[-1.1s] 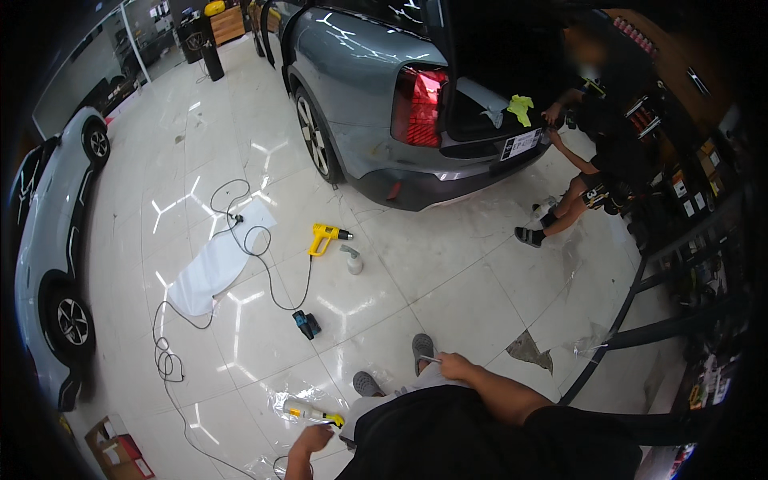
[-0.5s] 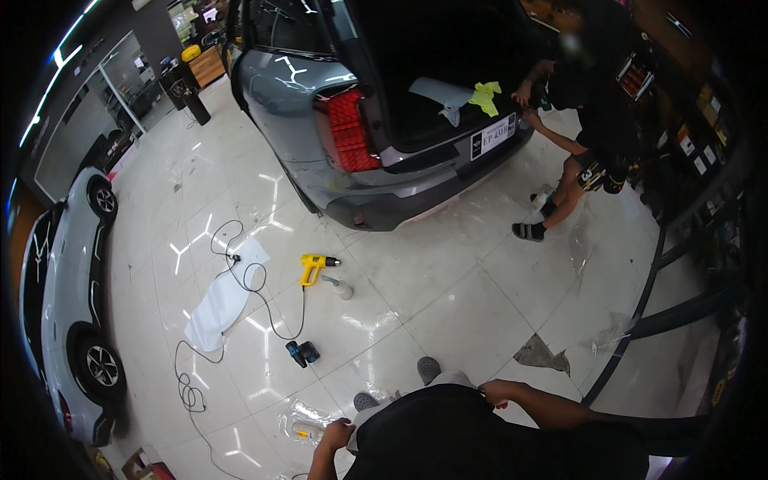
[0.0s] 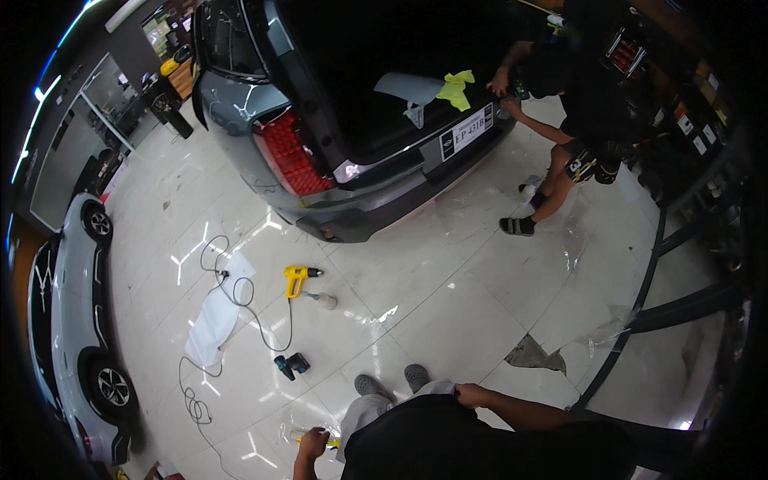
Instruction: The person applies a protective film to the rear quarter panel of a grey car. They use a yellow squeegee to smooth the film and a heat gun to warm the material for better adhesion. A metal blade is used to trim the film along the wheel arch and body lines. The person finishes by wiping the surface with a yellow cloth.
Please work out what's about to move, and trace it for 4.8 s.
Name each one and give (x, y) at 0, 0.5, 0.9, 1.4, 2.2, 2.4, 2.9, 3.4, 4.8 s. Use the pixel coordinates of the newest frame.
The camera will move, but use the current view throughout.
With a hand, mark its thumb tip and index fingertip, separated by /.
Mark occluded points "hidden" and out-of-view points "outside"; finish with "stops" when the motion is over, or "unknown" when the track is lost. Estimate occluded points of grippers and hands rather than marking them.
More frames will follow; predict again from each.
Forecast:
yellow microfiber cloth: (456, 89) (456, 89) (456, 89) (453, 82) (389, 161) (370, 227) (315, 209) (249, 138) (306, 209)
left hand: (329, 436)/(327, 432) (341, 416)/(344, 418) (310, 285)/(313, 287) (381, 305)/(375, 305) (369, 246)/(369, 242) (378, 246)/(376, 236) (289, 222)/(293, 212) (276, 142)/(262, 138) (321, 188)/(313, 196)
right hand: (455, 398)/(454, 393) (466, 325)/(466, 319) (452, 164)/(456, 162) (446, 106)/(451, 104) (398, 187)/(400, 183) (377, 231)/(378, 228) (380, 217)/(383, 218) (322, 76)/(323, 79) (285, 59)/(278, 58)

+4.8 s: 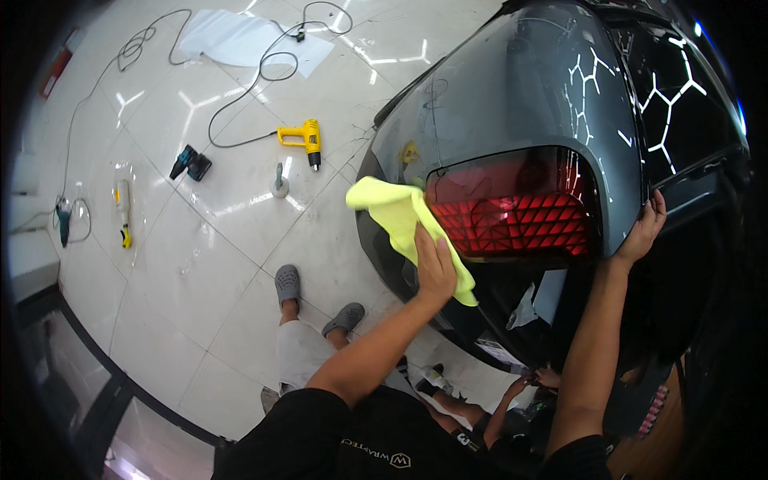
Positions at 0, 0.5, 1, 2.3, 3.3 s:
yellow microfiber cloth: (406, 226) (413, 269) (409, 188) (476, 217) (586, 141)
left hand: (442, 240)/(427, 219) (444, 257)/(438, 238) (452, 200)/(449, 177) (535, 269)/(535, 237) (608, 254)/(626, 218)
right hand: (650, 201)/(650, 186) (650, 193)/(650, 180) (651, 211)/(657, 198) (650, 222)/(654, 210) (639, 216)/(646, 201)

